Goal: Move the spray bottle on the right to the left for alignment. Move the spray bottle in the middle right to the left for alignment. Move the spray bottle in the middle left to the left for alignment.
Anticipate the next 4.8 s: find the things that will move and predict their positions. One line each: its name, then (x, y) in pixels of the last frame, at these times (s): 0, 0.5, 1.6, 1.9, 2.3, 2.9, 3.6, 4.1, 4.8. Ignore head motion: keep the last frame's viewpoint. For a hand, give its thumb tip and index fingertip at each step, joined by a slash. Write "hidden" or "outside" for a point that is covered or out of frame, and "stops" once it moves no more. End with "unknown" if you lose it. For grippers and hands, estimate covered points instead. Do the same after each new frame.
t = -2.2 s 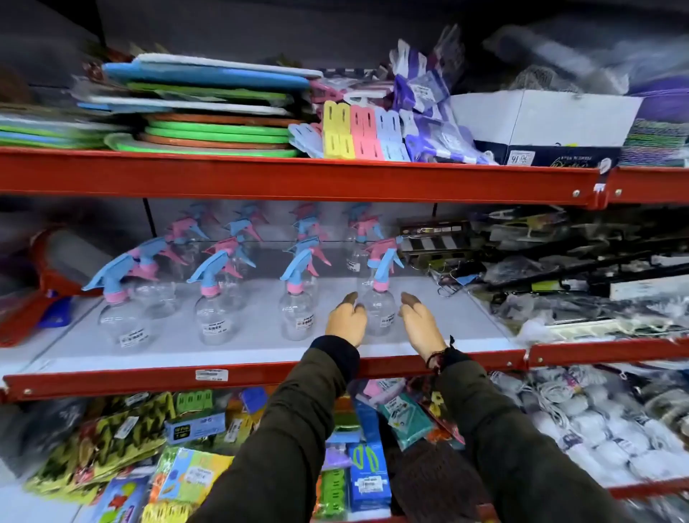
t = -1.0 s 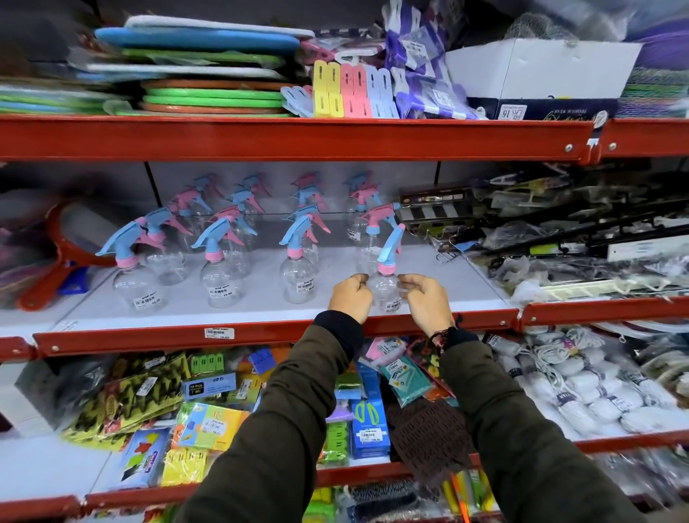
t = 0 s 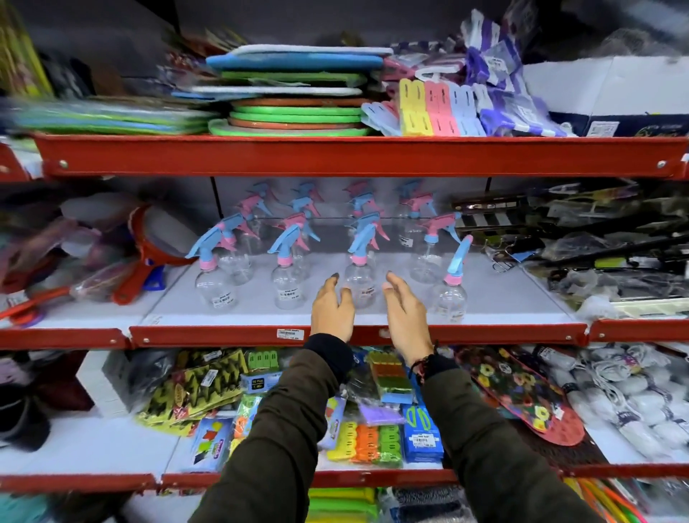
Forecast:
clear spray bottle with blue and pink head: (360, 267) (360, 267) (364, 287) stops
clear spray bottle with blue and pink head: (285, 269) (285, 269) (285, 269) (285, 269) (285, 269) (287, 270) (282, 284) stops
left hand: (345, 288)/(338, 274) (343, 281)/(347, 281) (344, 302)/(343, 294) (332, 302)/(331, 288) (276, 299)/(281, 285) (265, 286)/(270, 280) (255, 302)/(263, 292) (212, 302)/(223, 288) (180, 284)/(200, 284)
right hand: (386, 288)/(386, 274) (378, 279)/(372, 288) (383, 304)/(378, 297) (387, 313)/(384, 296) (325, 312)/(322, 294) (301, 296)/(297, 286) (298, 311)/(301, 298) (259, 317)/(255, 297) (223, 304)/(224, 286)

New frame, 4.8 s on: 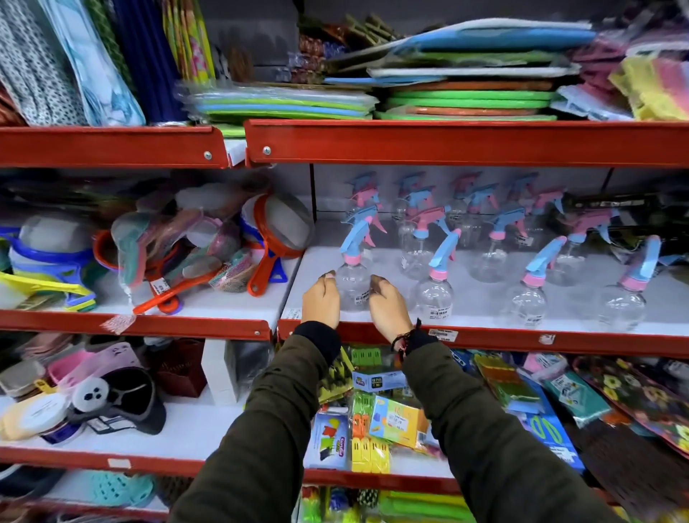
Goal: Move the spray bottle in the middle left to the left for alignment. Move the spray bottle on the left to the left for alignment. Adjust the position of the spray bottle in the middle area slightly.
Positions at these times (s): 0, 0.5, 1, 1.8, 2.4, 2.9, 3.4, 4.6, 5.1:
left hand: (329, 278)/(341, 279) (323, 285)/(335, 286) (321, 288)/(334, 292) (323, 284)/(333, 288) (386, 300)/(396, 290) (417, 291)/(423, 310) (416, 290)/(424, 303) (522, 314)/(511, 304) (520, 301)/(519, 319)
right hand: (375, 301)/(367, 282) (376, 310)/(371, 295) (376, 311)/(372, 293) (382, 317)/(378, 298) (462, 317)/(451, 292) (461, 311)/(452, 293) (471, 324)/(460, 300) (584, 337)/(568, 308) (568, 327)/(553, 305)

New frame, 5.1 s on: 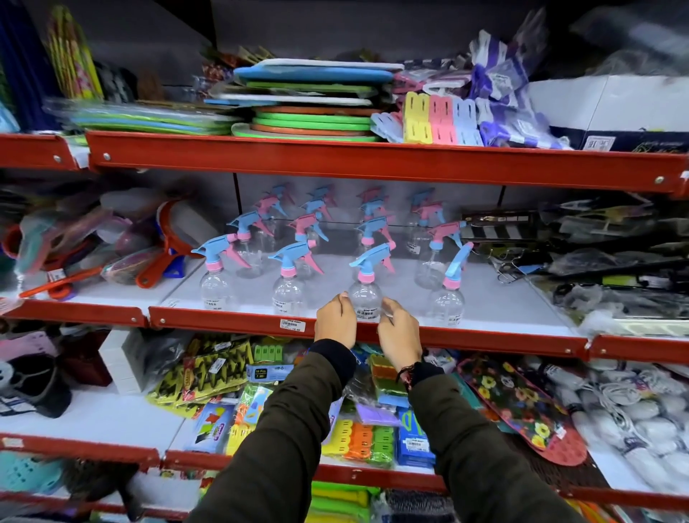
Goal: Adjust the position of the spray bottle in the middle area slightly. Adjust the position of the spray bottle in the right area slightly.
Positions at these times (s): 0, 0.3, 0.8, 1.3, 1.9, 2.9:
left hand: (342, 293)/(351, 311) (343, 291)/(351, 308) (342, 291)/(349, 312) (346, 302)/(354, 295) (434, 304)/(436, 324) (429, 297)/(436, 315)
right hand: (385, 317)/(384, 300) (387, 321)/(382, 304) (386, 324)/(380, 306) (420, 335)/(411, 313) (478, 319)/(475, 301) (471, 326)/(463, 310)

